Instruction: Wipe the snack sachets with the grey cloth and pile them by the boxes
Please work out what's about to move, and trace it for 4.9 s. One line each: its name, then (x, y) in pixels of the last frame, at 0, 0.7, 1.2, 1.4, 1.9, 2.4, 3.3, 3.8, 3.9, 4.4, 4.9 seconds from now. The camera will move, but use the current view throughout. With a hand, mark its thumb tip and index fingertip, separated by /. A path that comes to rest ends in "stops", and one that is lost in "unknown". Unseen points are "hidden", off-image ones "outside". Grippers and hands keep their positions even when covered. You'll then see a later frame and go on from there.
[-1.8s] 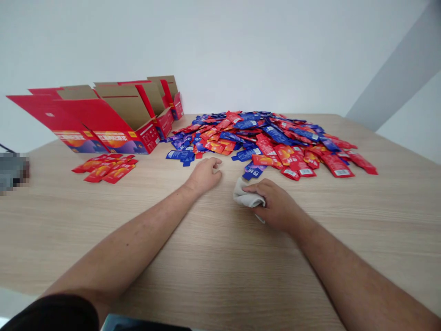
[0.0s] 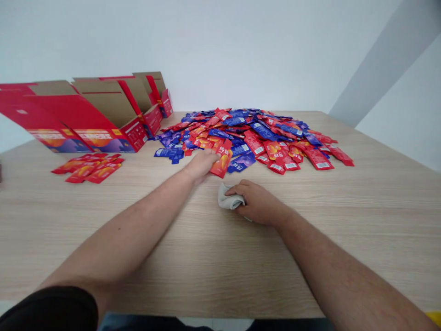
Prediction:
grey cloth: (229, 198) (245, 181) (228, 182) (226, 184) (222, 186) (219, 192) (218, 196) (224, 185) (217, 198) (225, 182) (218, 195)
red and orange snack sachet: (233, 166) (194, 186) (199, 194) (200, 197) (203, 202) stops
right hand: (236, 208)/(224, 196) (240, 181)/(237, 175) (226, 188)/(221, 174) (227, 191)/(220, 177) (224, 199)/(214, 184) (223, 199)/(213, 185) (222, 200)/(212, 186) (225, 197)/(215, 183) (222, 201)/(212, 186) (226, 196)/(216, 182) (224, 200)/(213, 186)

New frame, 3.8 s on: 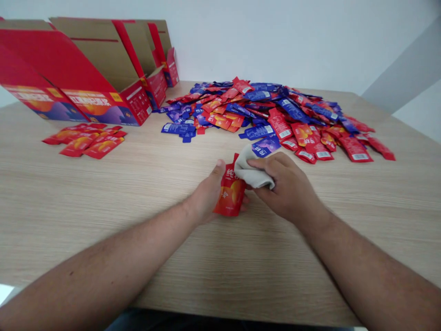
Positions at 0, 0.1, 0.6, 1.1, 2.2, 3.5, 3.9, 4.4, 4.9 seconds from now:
grey cloth: (252, 171) (242, 186) (253, 168) (243, 182) (245, 175) (233, 198) (234, 196) (242, 182) (239, 188)
red and orange snack sachet: (231, 189) (230, 192) (231, 189) (231, 192) (229, 187) (227, 183) (225, 181) (224, 183) (220, 180)
left hand: (221, 156)/(251, 175) (221, 156)/(249, 173) (222, 155)/(251, 176) (222, 156)/(250, 172) (219, 158)/(249, 169) (216, 153)/(245, 165) (215, 153)/(243, 165) (215, 154)/(244, 160) (210, 152)/(235, 162)
right hand: (251, 185)/(241, 168) (247, 189)/(237, 171) (252, 184)/(242, 167) (249, 188)/(238, 171) (244, 191)/(235, 173) (235, 208)/(224, 190) (238, 206)/(226, 189) (243, 197)/(233, 180) (242, 201)/(230, 184)

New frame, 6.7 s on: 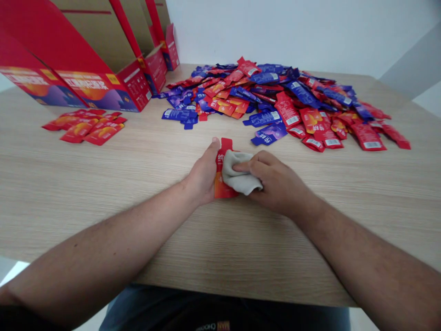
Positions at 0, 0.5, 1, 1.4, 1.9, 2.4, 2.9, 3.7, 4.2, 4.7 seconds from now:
grey cloth: (240, 174) (236, 186) (243, 172) (252, 167) (244, 169) (246, 170) (242, 177) (245, 179) (243, 176) (244, 171)
red and orange snack sachet: (224, 172) (225, 171) (224, 171) (233, 185) (227, 174) (231, 176) (224, 170) (222, 165) (222, 166) (229, 174)
left hand: (218, 140)/(245, 153) (216, 139)/(242, 153) (214, 140)/(237, 151) (237, 158)/(248, 164) (221, 146)/(239, 153) (231, 157)/(241, 159) (226, 151)/(239, 155) (218, 145)/(236, 147) (219, 145)/(236, 149) (223, 149)/(246, 154)
right hand: (242, 189)/(230, 173) (241, 196)/(229, 180) (245, 186)/(235, 170) (244, 169)/(243, 164) (247, 182)/(238, 167) (245, 183)/(237, 169) (244, 191)/(233, 175) (245, 187)/(238, 173) (243, 189)/(235, 173) (243, 190)/(232, 174)

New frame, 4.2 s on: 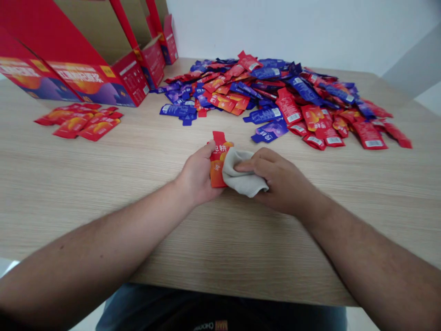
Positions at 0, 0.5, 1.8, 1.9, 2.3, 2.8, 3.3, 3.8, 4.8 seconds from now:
grey cloth: (243, 174) (244, 168) (246, 172) (245, 175) (238, 184) (251, 161) (255, 152) (249, 164) (247, 168)
red and orange snack sachet: (221, 163) (227, 172) (222, 167) (222, 167) (229, 172) (232, 183) (234, 180) (232, 186) (228, 181)
left hand: (217, 142)/(235, 145) (221, 146)/(245, 151) (213, 142)/(237, 147) (212, 142)/(236, 146) (222, 145)/(243, 148) (229, 151)/(251, 159) (230, 151)/(254, 164) (230, 151)/(252, 164) (227, 149)/(251, 157)
right hand: (242, 186)/(234, 171) (242, 188)/(231, 172) (244, 189)/(234, 174) (245, 187)/(235, 173) (242, 189)/(231, 173) (249, 175)/(241, 158) (252, 169)/(246, 154) (251, 175)/(242, 157) (246, 189)/(234, 172)

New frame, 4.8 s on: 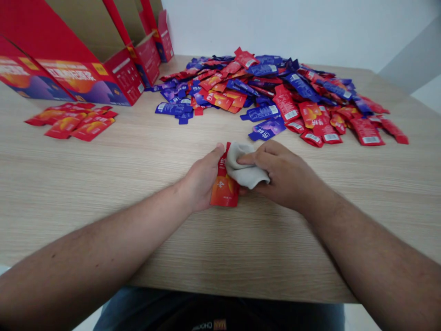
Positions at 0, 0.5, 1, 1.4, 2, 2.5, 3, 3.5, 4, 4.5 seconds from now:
grey cloth: (245, 167) (237, 184) (240, 175) (234, 187) (235, 185) (249, 159) (245, 164) (248, 163) (254, 152) (237, 173)
red and orange snack sachet: (225, 180) (220, 168) (218, 169) (224, 172) (227, 178) (227, 182) (226, 186) (227, 189) (228, 185) (219, 173)
left hand: (225, 148)/(249, 156) (212, 139)/(236, 143) (210, 139)/(234, 144) (218, 141)/(241, 148) (219, 144)/(247, 151) (221, 145)/(249, 156) (223, 145)/(251, 160) (226, 144)/(251, 166) (226, 146)/(251, 165) (214, 136)/(238, 146)
right hand: (244, 188)/(232, 171) (241, 193)/(228, 176) (242, 189)/(230, 173) (238, 194)/(225, 177) (239, 190)/(227, 172) (246, 176)/(237, 159) (246, 175)/(237, 157) (249, 171)/(241, 154) (251, 170)/(241, 153) (242, 184)/(231, 166)

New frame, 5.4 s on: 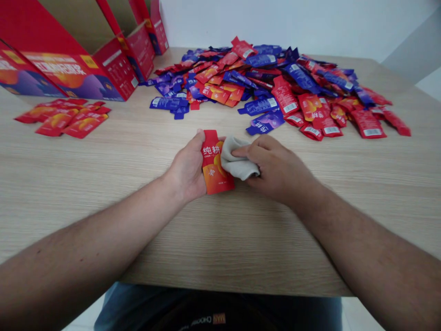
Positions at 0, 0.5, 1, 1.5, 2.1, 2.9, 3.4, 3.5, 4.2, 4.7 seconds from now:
grey cloth: (238, 160) (236, 165) (229, 170) (233, 177) (238, 159) (244, 167) (272, 142) (265, 149) (252, 153) (239, 158)
red and orange snack sachet: (216, 165) (218, 171) (215, 172) (220, 185) (218, 177) (215, 171) (230, 163) (230, 163) (226, 163) (225, 165)
left hand: (202, 133)/(229, 137) (206, 136)/(232, 139) (204, 135)/(230, 145) (216, 141)/(241, 153) (208, 137)/(234, 145) (209, 149)/(217, 141) (228, 151)/(226, 143) (225, 146)/(223, 144) (224, 142)/(240, 150) (217, 139)/(241, 147)
right hand: (240, 176)/(230, 158) (240, 176)/(230, 156) (232, 183)/(220, 165) (233, 197)/(220, 178) (241, 174)/(231, 155) (235, 169)/(234, 164) (260, 144)/(261, 138) (256, 151)/(255, 143) (246, 155)/(248, 147) (238, 178)/(226, 160)

